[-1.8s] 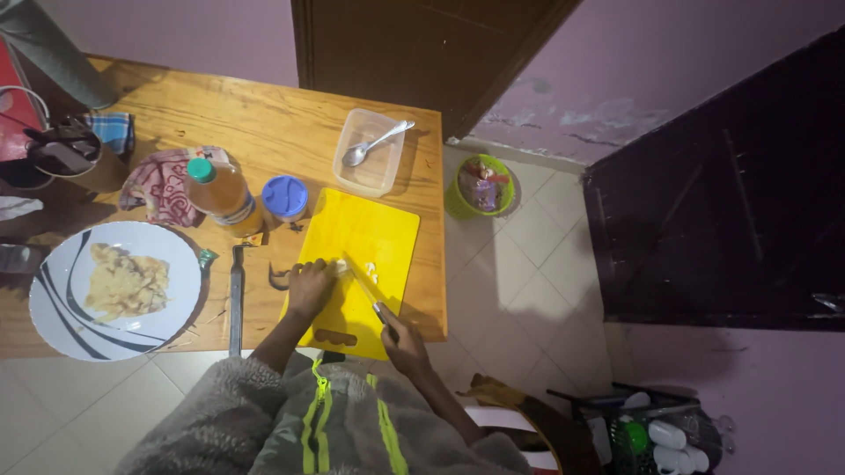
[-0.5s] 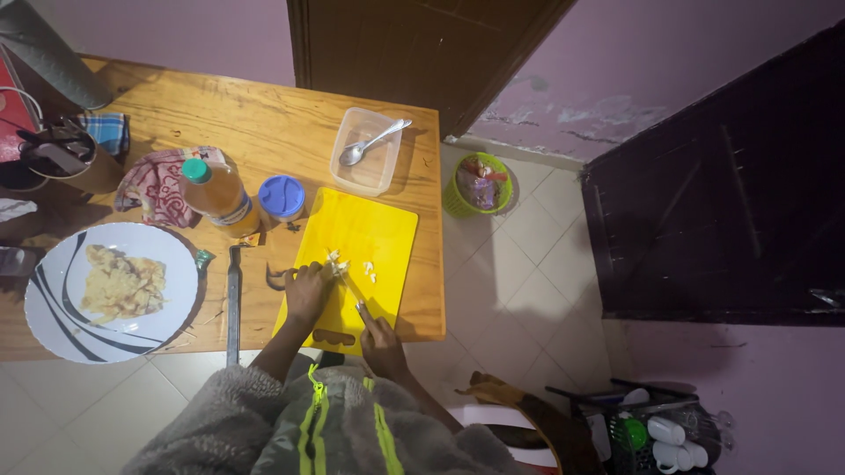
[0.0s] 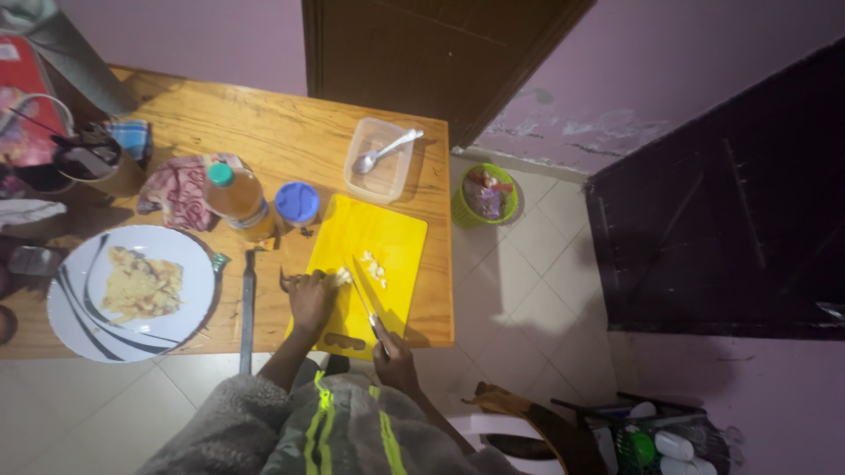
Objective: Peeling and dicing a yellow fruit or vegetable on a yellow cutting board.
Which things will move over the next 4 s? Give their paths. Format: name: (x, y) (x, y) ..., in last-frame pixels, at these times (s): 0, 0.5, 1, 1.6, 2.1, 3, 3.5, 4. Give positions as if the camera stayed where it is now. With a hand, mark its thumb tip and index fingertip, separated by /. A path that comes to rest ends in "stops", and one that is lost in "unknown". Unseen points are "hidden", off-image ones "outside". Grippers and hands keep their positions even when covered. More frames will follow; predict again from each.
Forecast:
kitchen knife with black handle: (370, 310) (363, 322) (366, 322) (380, 311) (393, 311) (423, 306) (390, 302) (367, 313)
diced pale yellow food pieces: (342, 276) (339, 279) (341, 284) (376, 275) (391, 262) (413, 266) (380, 278) (380, 278)
left hand: (334, 289)/(332, 277) (332, 292)/(331, 283) (332, 292)/(330, 286) (330, 294)/(324, 286) (329, 296)/(323, 287) (388, 279)/(390, 257) (261, 303)/(264, 283) (163, 321)/(144, 309)
right hand: (379, 342)/(377, 316) (371, 347)/(365, 320) (373, 349)/(367, 321) (386, 347)/(384, 320) (406, 338)/(401, 313) (428, 337)/(433, 314) (399, 331)/(400, 306) (382, 339)/(377, 314)

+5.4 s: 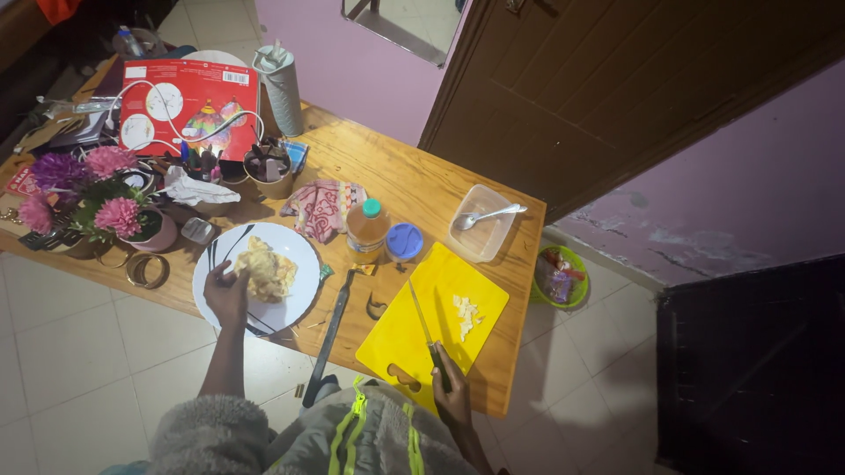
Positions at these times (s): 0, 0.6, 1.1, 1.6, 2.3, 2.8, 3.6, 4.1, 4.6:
kitchen knife with black handle: (428, 335) (430, 337) (437, 341) (435, 342) (436, 345) (419, 333) (407, 327) (418, 348) (413, 336)
large pale yellow food chunk: (261, 267) (281, 257) (263, 269) (333, 286) (401, 303) (389, 302) stops
left hand: (248, 270)/(230, 262) (274, 257)/(262, 232) (258, 265)/(251, 240) (331, 291)/(327, 265) (373, 312)/(370, 290) (379, 352)/(363, 301) (372, 349)/(369, 304) (382, 338)/(357, 288) (385, 343)/(349, 292)
right hand: (436, 368)/(439, 344) (436, 370)/(439, 345) (442, 374)/(446, 349) (440, 375)/(444, 351) (438, 379)/(444, 356) (423, 365)/(428, 343) (407, 359)/(411, 334) (419, 381)/(422, 356) (419, 370)/(420, 347)

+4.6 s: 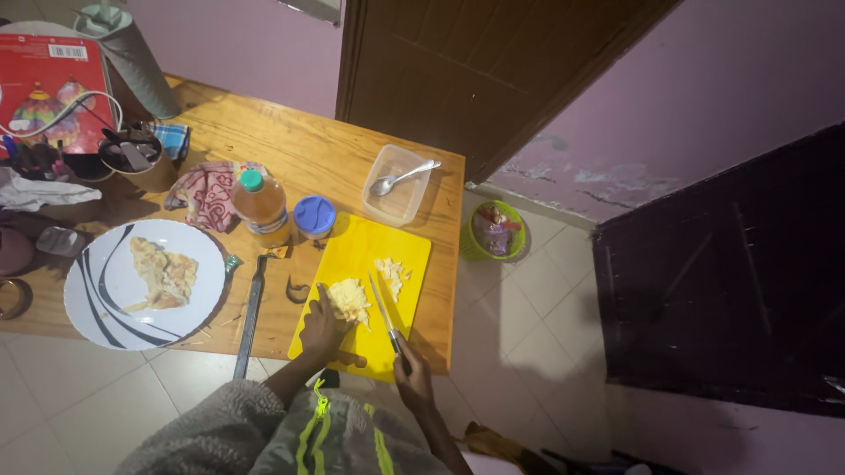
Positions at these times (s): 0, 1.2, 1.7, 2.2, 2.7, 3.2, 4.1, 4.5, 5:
kitchen knife with black handle: (388, 323) (374, 321) (373, 319) (380, 343) (373, 322) (379, 347) (376, 329) (382, 330) (388, 330)
left hand: (361, 333)/(317, 285) (352, 338)/(352, 296) (346, 333)/(350, 295) (345, 333)/(350, 294) (347, 337)/(347, 298) stops
right hand: (397, 357)/(397, 333) (379, 353)/(380, 327) (376, 357)/(377, 329) (388, 383)/(387, 356) (377, 356)/(377, 326) (383, 389)/(383, 361) (385, 364)/(381, 339) (388, 358)/(385, 335) (392, 359)/(392, 337)

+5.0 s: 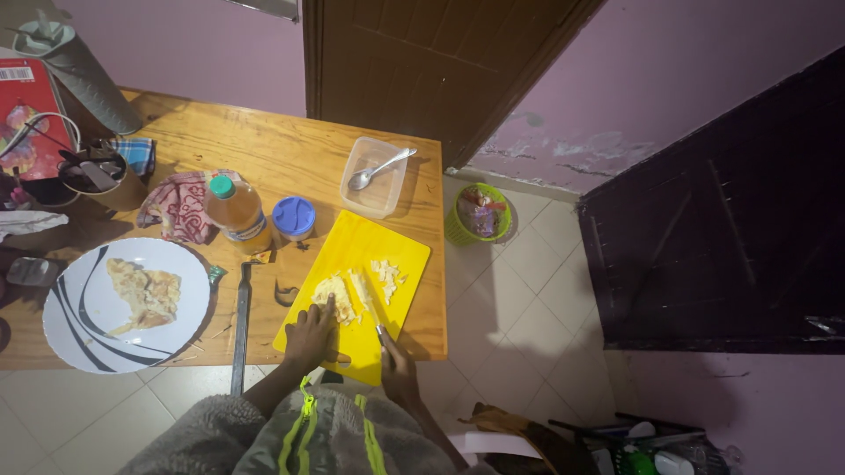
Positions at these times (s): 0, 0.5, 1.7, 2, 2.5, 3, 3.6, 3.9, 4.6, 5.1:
kitchen knife with black handle: (376, 322) (398, 330) (374, 327) (377, 329) (380, 329) (373, 327) (369, 321) (374, 320) (376, 317) (381, 316)
left hand: (333, 337)/(330, 296) (357, 307)/(373, 287) (353, 302)/(351, 292) (355, 305)/(354, 292) (347, 296)/(349, 287) (345, 295)/(339, 290) (342, 298)/(339, 296) (341, 300)/(326, 279) (354, 318)/(346, 294) (352, 319)/(345, 291)
right hand: (384, 349)/(381, 329) (405, 359)/(407, 338) (384, 356)/(381, 332) (385, 354)/(383, 331) (387, 359)/(382, 334) (382, 356)/(379, 333) (378, 349)/(373, 326) (383, 347)/(378, 324) (385, 345)/(380, 322) (388, 342)/(385, 319)

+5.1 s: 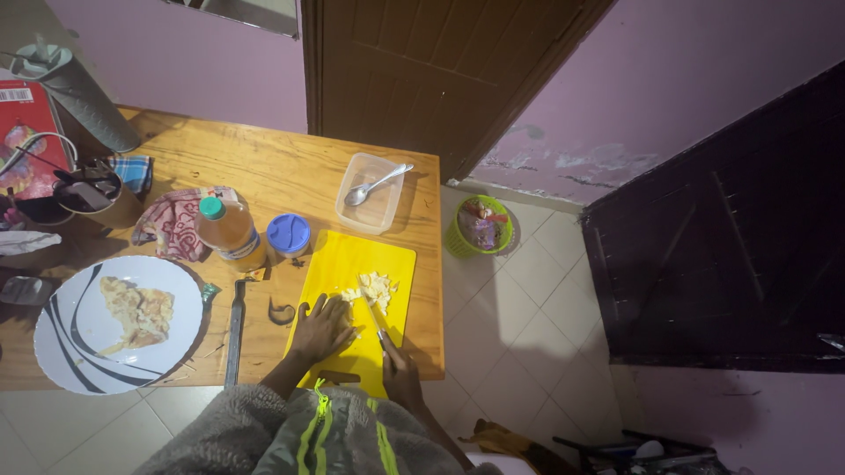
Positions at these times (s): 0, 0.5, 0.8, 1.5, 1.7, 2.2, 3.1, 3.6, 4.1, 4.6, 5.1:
kitchen knife with black handle: (379, 329) (367, 329) (367, 333) (367, 326) (371, 323) (371, 324) (359, 331) (356, 331) (354, 329) (369, 355) (368, 355)
left hand: (350, 331)/(343, 303) (351, 331)/(342, 303) (351, 331)/(342, 303) (345, 329)/(339, 299) (341, 331)/(338, 302) (339, 330)/(335, 302) (338, 323)/(327, 297) (337, 326)/(335, 306) (334, 328)/(330, 303) (335, 329)/(332, 305) (346, 373)/(333, 308)
right hand: (386, 355)/(382, 332) (376, 357)/(372, 333) (375, 361)/(370, 336) (378, 354)/(372, 330) (381, 351)/(374, 328) (383, 348)/(379, 325) (371, 358)/(366, 337) (363, 364)/(357, 337) (363, 360)/(358, 337) (379, 387)/(376, 365) (378, 385)/(374, 362)

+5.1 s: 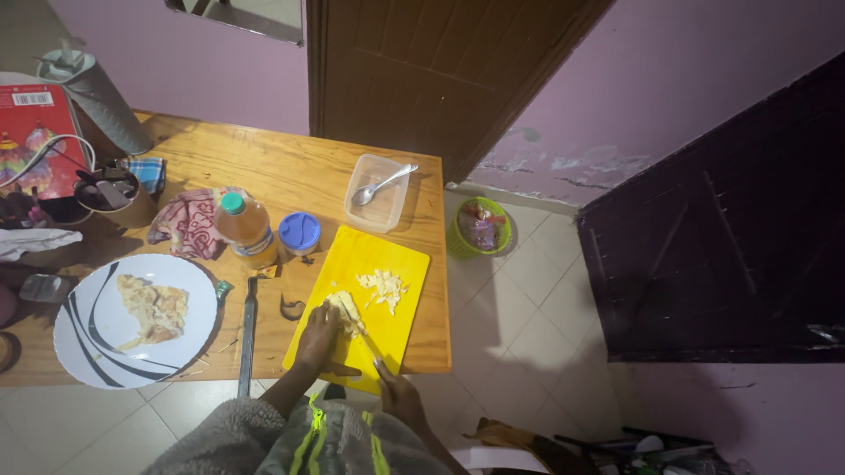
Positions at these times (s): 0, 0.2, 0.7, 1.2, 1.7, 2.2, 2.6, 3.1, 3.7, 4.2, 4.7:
kitchen knife with black handle: (372, 352) (377, 360) (376, 346) (393, 342) (388, 340) (378, 341) (380, 336) (390, 335) (386, 345) (379, 344) (380, 340)
large pale yellow food chunk: (341, 311) (338, 310) (327, 312) (332, 303) (331, 311) (327, 310) (330, 303) (329, 301) stops
left hand: (350, 371)/(337, 307) (349, 378)/(338, 310) (338, 325)/(333, 289) (338, 312)/(339, 306) (348, 328)/(337, 323) (347, 327)/(337, 321) (348, 329)/(338, 312) (349, 332)/(336, 311) (344, 324)/(336, 315) (340, 320)/(335, 309) (339, 321)/(334, 308)
right hand: (382, 383)/(378, 359) (388, 394)/(383, 368) (390, 378)/(386, 356) (401, 371)/(401, 351) (396, 368)/(394, 347) (388, 367)/(384, 346) (390, 365)/(386, 343) (402, 360)/(398, 339) (394, 372)/(393, 349) (389, 371)/(387, 350) (388, 368)/(385, 346)

